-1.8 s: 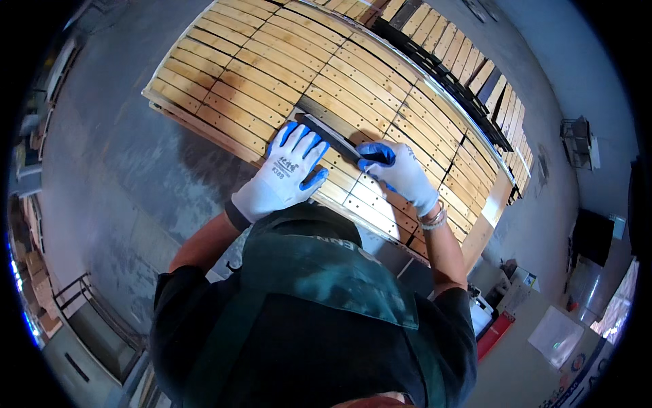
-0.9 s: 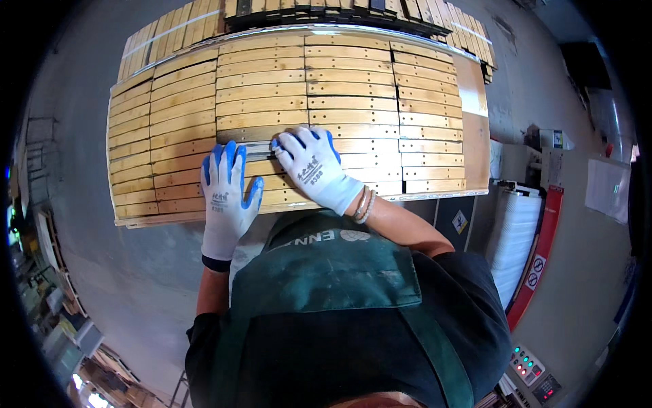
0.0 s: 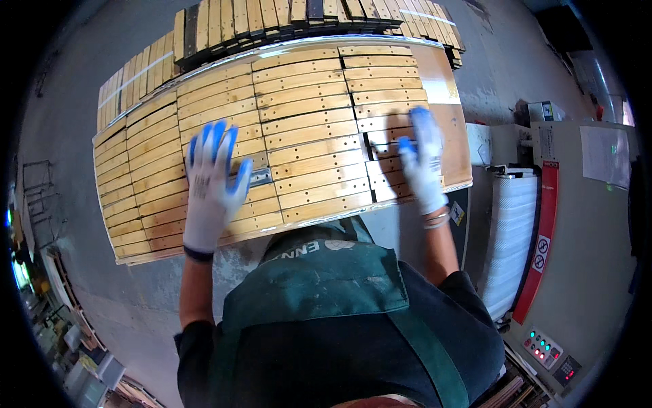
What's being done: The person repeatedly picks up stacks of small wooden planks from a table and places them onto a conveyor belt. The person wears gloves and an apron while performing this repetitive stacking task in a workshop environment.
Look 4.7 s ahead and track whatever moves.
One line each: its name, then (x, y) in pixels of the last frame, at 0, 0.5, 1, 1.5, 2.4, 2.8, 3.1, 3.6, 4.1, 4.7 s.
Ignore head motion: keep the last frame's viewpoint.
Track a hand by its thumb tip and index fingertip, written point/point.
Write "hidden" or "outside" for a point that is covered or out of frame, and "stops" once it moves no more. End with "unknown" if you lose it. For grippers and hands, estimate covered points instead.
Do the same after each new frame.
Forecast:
large tray of wooden slats: (275, 141) (275, 141) (275, 141) (275, 141) (275, 141) (275, 141) (275, 146) (278, 124) (288, 139) (295, 123)
left hand: (244, 162)/(234, 127) (288, 78)/(270, 50) (283, 81)/(269, 54) (246, 89)/(224, 68) (126, 127)/(110, 118) (119, 135)/(105, 125) (93, 144)/(102, 145) (91, 138)/(97, 138) (98, 141)/(107, 143) (104, 131)/(109, 129)
right hand: (399, 141)/(412, 111) (443, 86)/(444, 69) (426, 137)/(436, 107) (443, 117)/(453, 96) (235, 89)/(233, 54) (218, 111)/(215, 75) (456, 177)/(459, 194) (451, 170)/(444, 183) (455, 200)/(451, 187) (456, 192)/(449, 178)

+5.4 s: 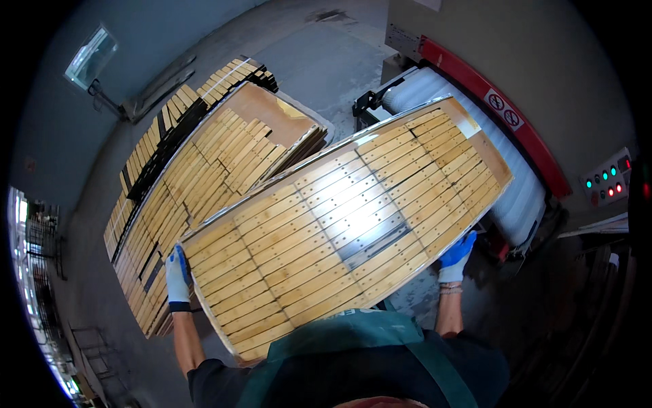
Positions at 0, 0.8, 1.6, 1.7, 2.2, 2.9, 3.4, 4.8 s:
large tray of wooden slats: (346, 219) (366, 224) (357, 224) (345, 224) (313, 248) (286, 257) (325, 259) (266, 239)
left hand: (178, 247)/(185, 253) (190, 239)/(206, 241) (199, 236)/(217, 239) (198, 235)/(214, 240) (204, 237)/(217, 244) (217, 236)/(228, 240) (208, 249)/(225, 250) (114, 171)/(111, 161)
right hand: (473, 231)/(459, 215) (328, 332)/(321, 316) (330, 331)/(328, 319) (324, 333)/(322, 319) (301, 350)/(311, 330) (310, 348)/(318, 328) (331, 348)/(331, 328) (292, 282)/(313, 269)

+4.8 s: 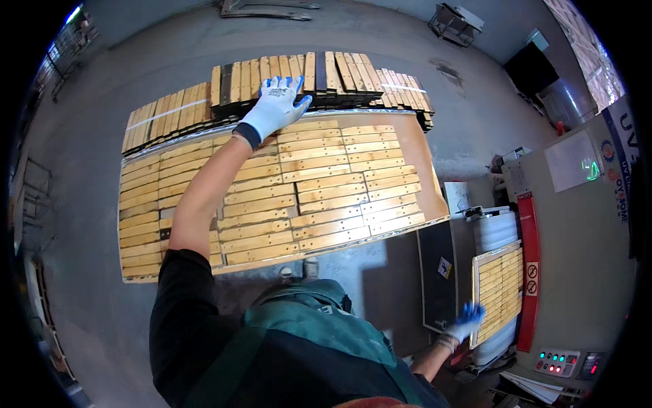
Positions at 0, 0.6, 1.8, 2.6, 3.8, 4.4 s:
light wooden slat: (373, 73) (379, 73) (185, 207) (187, 212) hidden hidden
light wooden slat: (364, 72) (364, 72) hidden hidden hidden (369, 88)
left hand: (308, 99)/(298, 78) (336, 105)/(329, 83) (213, 234)/(199, 214) (185, 237)/(175, 217) (221, 155)/(216, 138) (220, 154)/(216, 137)
right hand: (482, 311)/(482, 304) (371, 82)/(378, 93) (215, 215)/(215, 196) (204, 236)/(198, 214) (373, 158)/(383, 136) (367, 88)/(373, 95)

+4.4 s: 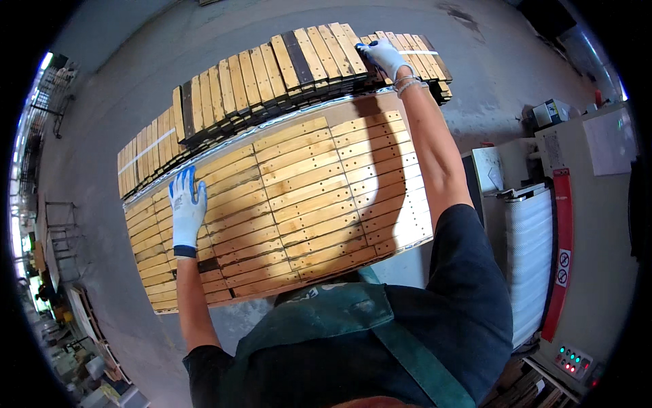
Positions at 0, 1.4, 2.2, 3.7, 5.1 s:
large tray of wooden slats: (280, 199) (280, 199) (280, 199) (274, 207) (290, 183)
light wooden slat: (357, 47) (347, 118) (358, 114) hidden hidden
left hand: (202, 184)/(192, 168) (198, 188)/(190, 170) (189, 188)/(175, 172) (117, 205)/(121, 210) (131, 197)/(140, 196)
right hand: (353, 47)/(366, 52) (367, 114)/(359, 106) (413, 126)/(419, 107) (439, 225)/(429, 209) (431, 234)/(431, 217)

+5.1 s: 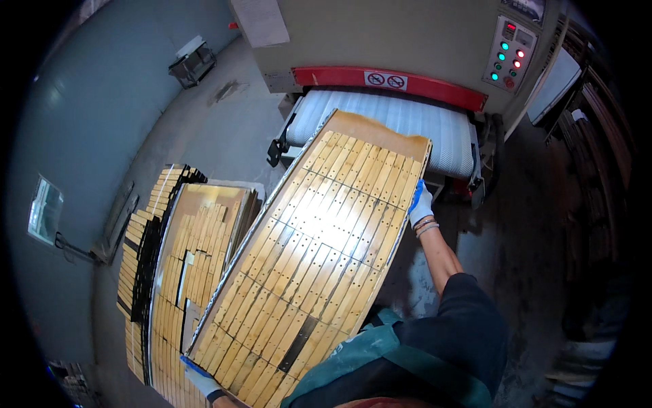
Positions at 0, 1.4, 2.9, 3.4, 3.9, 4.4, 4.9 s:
large tray of wooden slats: (306, 250) (305, 279) (304, 299) (293, 307) (306, 294) (320, 296) (310, 305)
left hand: (182, 357)/(189, 355) (194, 348)/(210, 348) (198, 358)/(214, 355) (188, 388)/(199, 381) (155, 406)/(159, 395) (140, 391)/(129, 385) (145, 393)/(132, 384)
right hand: (419, 178)/(409, 172) (334, 389)/(327, 384) (357, 361)/(350, 347) (362, 360)/(351, 343) (381, 346)/(371, 335) (398, 357)/(386, 341) (385, 356)/(386, 348)

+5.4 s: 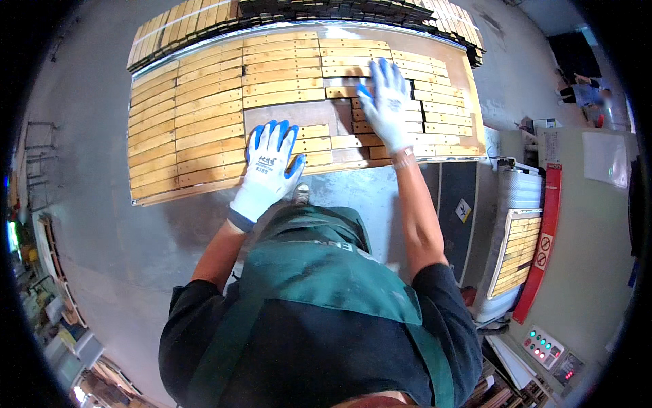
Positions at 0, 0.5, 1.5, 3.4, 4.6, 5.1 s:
group of light wooden slats: (282, 69) (282, 69) (283, 82) (371, 79) (355, 68) (355, 68)
left hand: (300, 158)/(296, 127) (329, 160)/(325, 130) (259, 134)/(241, 111) (395, 77)/(397, 61) (396, 80)/(394, 62) (400, 81)/(392, 64)
right hand: (358, 89)/(373, 63) (343, 78)/(352, 53) (267, 77)/(271, 45) (423, 94)/(431, 75) (419, 5)/(423, 17) (394, 1)/outside

